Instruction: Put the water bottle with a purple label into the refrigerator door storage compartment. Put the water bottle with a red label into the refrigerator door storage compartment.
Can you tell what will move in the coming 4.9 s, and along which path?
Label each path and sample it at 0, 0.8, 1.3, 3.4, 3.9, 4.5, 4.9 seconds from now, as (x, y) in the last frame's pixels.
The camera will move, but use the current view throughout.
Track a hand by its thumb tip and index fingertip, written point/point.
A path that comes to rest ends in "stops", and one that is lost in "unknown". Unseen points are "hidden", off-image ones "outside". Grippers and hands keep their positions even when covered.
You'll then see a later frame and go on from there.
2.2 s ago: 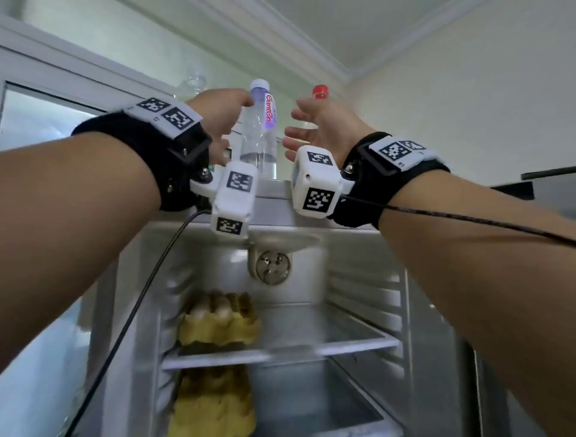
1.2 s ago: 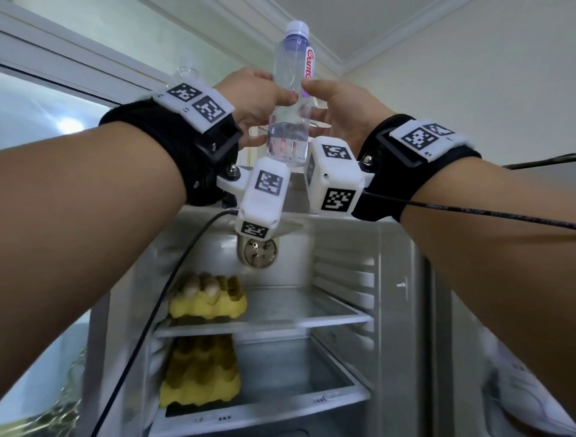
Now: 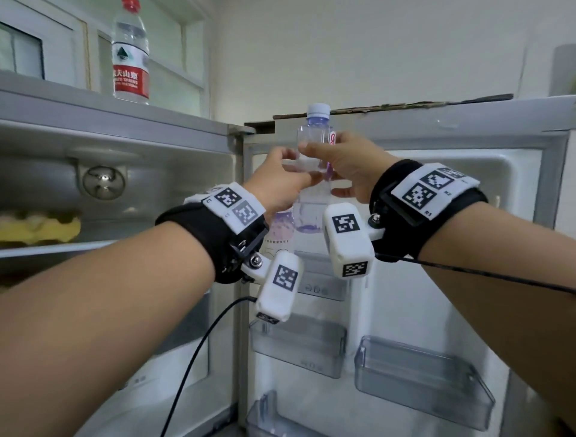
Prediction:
clear purple-tinted Ganten water bottle: (314, 169) (314, 239) (309, 237) stops
red-label water bottle with red cap: (131, 54) (131, 54) (131, 54) (134, 49) (130, 32) (132, 37) (196, 90)
left hand: (324, 171)/(299, 154) (299, 215)/(304, 198) (297, 185)/(297, 183) (114, 19)/(125, 51) outside/(106, 24) outside/(122, 27) (211, 61)/(209, 77)
right hand: (297, 145)/(308, 149) (298, 220)/(322, 210) (303, 177)/(317, 171) (116, 55)/(125, 65) (88, 24)/(115, 46) (106, 18)/(120, 41) (175, 86)/(184, 102)

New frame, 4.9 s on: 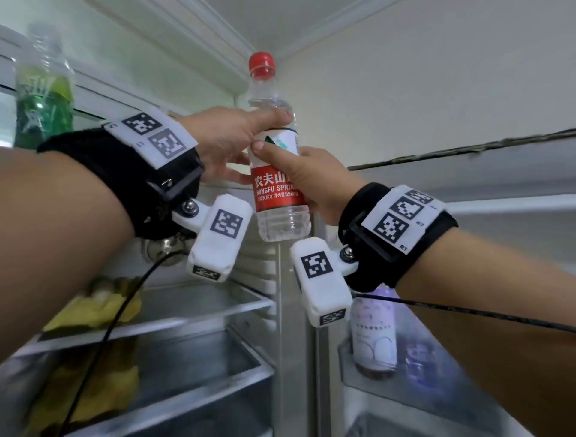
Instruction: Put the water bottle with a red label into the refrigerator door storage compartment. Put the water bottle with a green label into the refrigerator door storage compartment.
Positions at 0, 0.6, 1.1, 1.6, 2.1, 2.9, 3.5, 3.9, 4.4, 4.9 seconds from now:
red-label water bottle with red cap: (275, 151) outside outside outside outside hidden hidden hidden hidden hidden
green-label sports bottle: (43, 95) (43, 95) (43, 95) (43, 95) (43, 95) (43, 95) (43, 95) (31, 94) (32, 68) (45, 33)
left hand: (295, 117)/(288, 135) outside/(506, 199) outside/(566, 314) outside outside (232, 146)/(233, 149) (6, 82)/(19, 91) (3, 92)/(12, 96) (15, 92)/(30, 94) (31, 63)/(33, 39)
right hand: (255, 150)/(262, 166) (495, 249)/(479, 200) outside outside/(571, 413) (572, 390)/outside (236, 160)/(244, 162) (24, 90)/(45, 102) (11, 75)/(60, 92) outside/(9, 98) outside/(32, 59)

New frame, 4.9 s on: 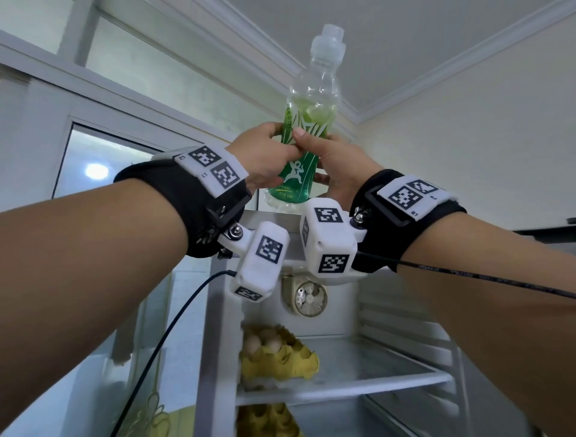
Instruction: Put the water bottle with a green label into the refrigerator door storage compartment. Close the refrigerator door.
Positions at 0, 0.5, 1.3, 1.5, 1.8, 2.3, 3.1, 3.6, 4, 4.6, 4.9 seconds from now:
green-label sports bottle: (308, 122) (458, 150) outside hidden hidden hidden hidden hidden hidden hidden hidden
left hand: (304, 146)/(295, 127) (473, 186)/(427, 160) unknown
right hand: (290, 134)/(294, 142) (448, 169)/(441, 180) outside unknown

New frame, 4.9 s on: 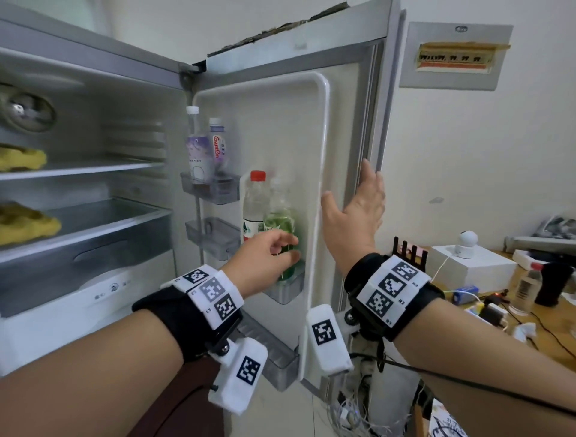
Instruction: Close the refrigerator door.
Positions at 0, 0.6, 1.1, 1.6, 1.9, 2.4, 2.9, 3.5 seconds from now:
refrigerator door: (279, 203) (253, 215) (167, 218) (134, 209) (126, 201) (130, 191) stops
left hand: (300, 251)/(299, 239) (248, 218)/(247, 190) (138, 209)/(99, 160) (11, 201)/outside outside outside outside outside
right hand: (328, 194)/(362, 160) (251, 199)/(272, 178) (149, 188)/(176, 161) (141, 190)/(152, 159) (96, 183)/(104, 154) (53, 201)/(62, 155) (28, 213)/(34, 162) (25, 205)/(33, 168)

